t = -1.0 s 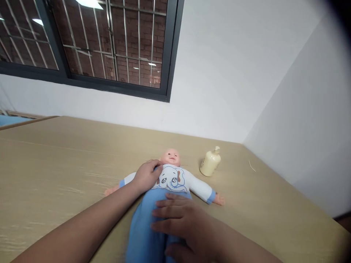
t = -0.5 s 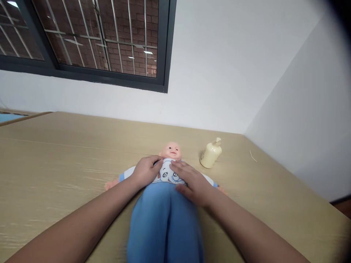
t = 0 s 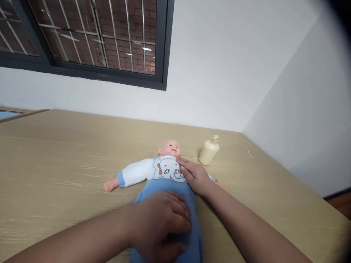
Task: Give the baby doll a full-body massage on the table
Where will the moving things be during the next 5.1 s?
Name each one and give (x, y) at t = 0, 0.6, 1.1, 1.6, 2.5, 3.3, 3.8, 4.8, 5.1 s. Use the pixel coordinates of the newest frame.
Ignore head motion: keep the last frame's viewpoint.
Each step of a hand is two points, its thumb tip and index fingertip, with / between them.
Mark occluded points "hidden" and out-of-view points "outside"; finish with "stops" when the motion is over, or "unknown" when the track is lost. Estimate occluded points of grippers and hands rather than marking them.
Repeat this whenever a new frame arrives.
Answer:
right hand: (181, 168)/(176, 160) (181, 169)/(174, 160) (164, 227)/(150, 206) (172, 188)/(167, 166) (182, 167)/(176, 160) (181, 170)/(176, 161) (157, 256)/(144, 210) (182, 166)/(180, 172) (182, 166)/(176, 162)

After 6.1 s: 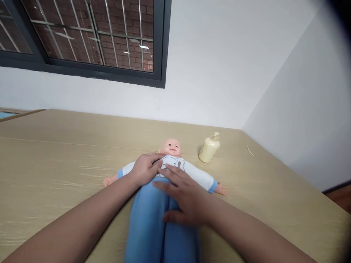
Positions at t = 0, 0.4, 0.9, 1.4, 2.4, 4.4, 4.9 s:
baby doll in white shirt and blue pants: (167, 183) (167, 183) (167, 183) (169, 179) (167, 176) stops
left hand: (163, 161)/(168, 159) (162, 159)/(168, 157) (154, 162)/(158, 159) (120, 178)/(121, 174) (118, 167)/(120, 170) (120, 166)/(116, 173) (117, 167)/(120, 167)
right hand: (162, 222)/(154, 183) (176, 174)/(175, 158) (188, 172)/(185, 167) (205, 186)/(203, 176) (217, 170)/(214, 171) (215, 174)/(217, 171) (217, 167)/(214, 168)

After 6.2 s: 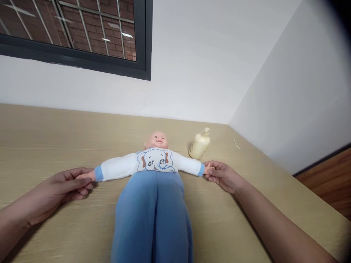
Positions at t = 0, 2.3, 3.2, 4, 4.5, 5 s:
left hand: (93, 178)/(97, 176) (93, 164)/(91, 172) unknown
right hand: (209, 170)/(205, 167) (208, 170)/(204, 167) (203, 177)/(199, 169) (209, 153)/(200, 157) (176, 172)/(169, 157) (188, 159)/(189, 151)

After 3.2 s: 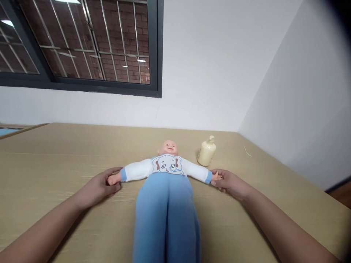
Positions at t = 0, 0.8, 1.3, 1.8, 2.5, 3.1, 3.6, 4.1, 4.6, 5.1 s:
baby doll in white shirt and blue pants: (167, 180) (168, 181) (168, 183) (169, 181) (168, 182) (168, 188) (166, 180) (167, 185) (167, 187) (167, 184)
right hand: (211, 182)/(208, 175) (214, 158)/(207, 163) (186, 176)/(179, 162) (196, 164)/(198, 158) unknown

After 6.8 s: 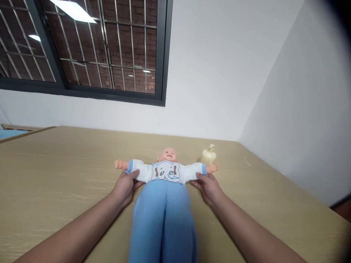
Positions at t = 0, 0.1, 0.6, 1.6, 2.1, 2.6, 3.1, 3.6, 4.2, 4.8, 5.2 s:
baby doll in white shirt and blue pants: (166, 187) (165, 186) (166, 188) (167, 192) (167, 184) (167, 187) (165, 196) (165, 194) (168, 186) (166, 197) (167, 197)
left hand: (141, 170)/(141, 165) (139, 171)/(141, 167) (145, 170)/(144, 166) (148, 174)/(145, 168) (137, 168)/(141, 164) (140, 168)/(142, 163) (151, 185)/(155, 171) (150, 177)/(150, 171) (141, 169)/(144, 168) (148, 187)/(156, 173) (149, 188)/(157, 174)

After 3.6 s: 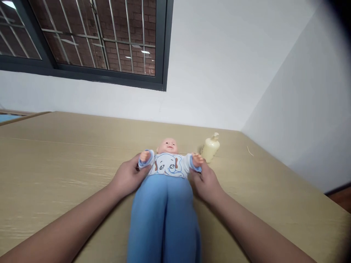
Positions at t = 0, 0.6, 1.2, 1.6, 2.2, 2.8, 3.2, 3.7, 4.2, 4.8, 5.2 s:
baby doll in white shirt and blue pants: (166, 182) (169, 174) (168, 186) (168, 186) (169, 175) (169, 175) (175, 175) (176, 176) (176, 179) stops
left hand: (150, 166)/(151, 160) (141, 157)/(144, 156) (149, 175)/(156, 162) (150, 176)/(158, 163) (137, 160)/(140, 159) (130, 166)/(136, 165) (154, 211)/(171, 204) (174, 222)/(186, 222) (162, 206)/(177, 195) (172, 198)/(182, 190) (171, 228)/(185, 210)
right hand: (192, 170)/(191, 155) (201, 165)/(199, 158) (193, 178)/(184, 161) (191, 180)/(185, 163) (203, 165)/(201, 156) (203, 165)/(201, 156) (207, 163)/(206, 155) (209, 163)/(208, 154) (204, 162)/(209, 148) (200, 175)/(183, 161) unknown

